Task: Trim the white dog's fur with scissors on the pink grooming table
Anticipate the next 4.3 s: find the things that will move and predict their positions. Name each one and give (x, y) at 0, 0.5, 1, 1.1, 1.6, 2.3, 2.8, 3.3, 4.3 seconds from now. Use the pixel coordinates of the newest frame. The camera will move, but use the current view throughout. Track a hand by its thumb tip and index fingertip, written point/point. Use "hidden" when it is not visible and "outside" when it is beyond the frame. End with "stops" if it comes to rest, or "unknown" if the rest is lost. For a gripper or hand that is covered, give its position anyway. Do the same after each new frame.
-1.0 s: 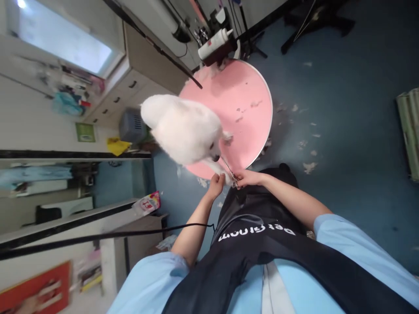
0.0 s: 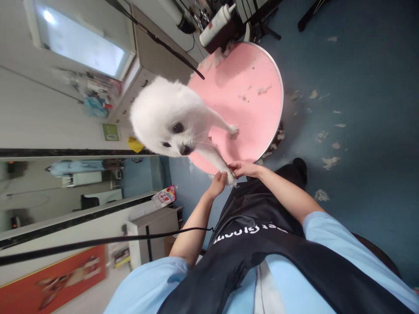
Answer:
metal grooming scissors: (226, 164) (223, 160) (222, 157) (224, 154) (226, 156) (227, 150) (228, 154) (227, 152) (240, 160)
fluffy white dog: (172, 120) (167, 115) (171, 116) (174, 117) (184, 115) (183, 113) (182, 116) (178, 121) hidden
left hand: (227, 170)/(230, 172) (225, 170)/(229, 171) (227, 169)/(230, 169) (228, 169)/(231, 170) (232, 167)/(235, 167) (235, 163)/(237, 162) stops
right hand: (233, 178)/(223, 172) (230, 173)/(222, 168) (230, 171)/(224, 166) (231, 172)/(226, 166) (234, 173)/(230, 168) (236, 159)/(229, 155) (235, 164)/(229, 160) (236, 163)/(230, 159) (255, 170)/(244, 167)

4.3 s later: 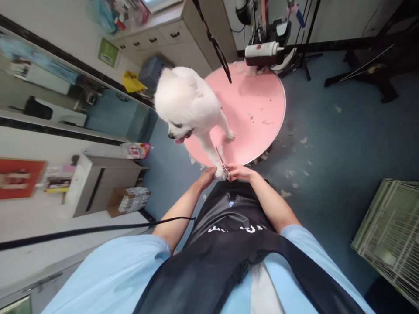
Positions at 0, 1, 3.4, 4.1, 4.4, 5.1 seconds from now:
metal grooming scissors: (222, 163) (227, 172) (211, 149) (214, 153) (215, 158) (212, 162)
fluffy white dog: hidden (194, 104) (188, 106) (187, 107) (186, 109) (182, 108)
right hand: (228, 176)/(222, 170) (232, 183)/(226, 177) (208, 161)/(207, 157) (218, 167)/(214, 162) (220, 170)/(215, 165) (210, 164)/(207, 159)

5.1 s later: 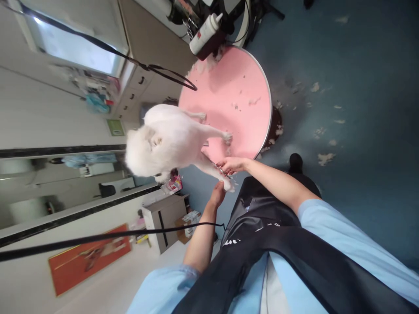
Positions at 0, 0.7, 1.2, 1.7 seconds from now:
metal grooming scissors: (223, 172) (221, 168) (232, 176) (235, 176)
right hand: (221, 174)/(217, 171) (226, 175)/(218, 172) (236, 183)/(226, 178) (244, 189)/(237, 183)

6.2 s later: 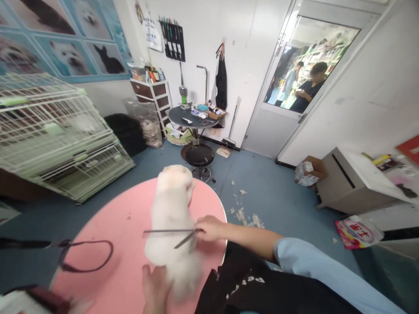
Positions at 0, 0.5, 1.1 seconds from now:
metal grooming scissors: (187, 238) (201, 265) outside
long metal comb: (172, 231) (187, 254) outside
right hand: (200, 239)/(198, 240) (205, 271)/(204, 273) outside

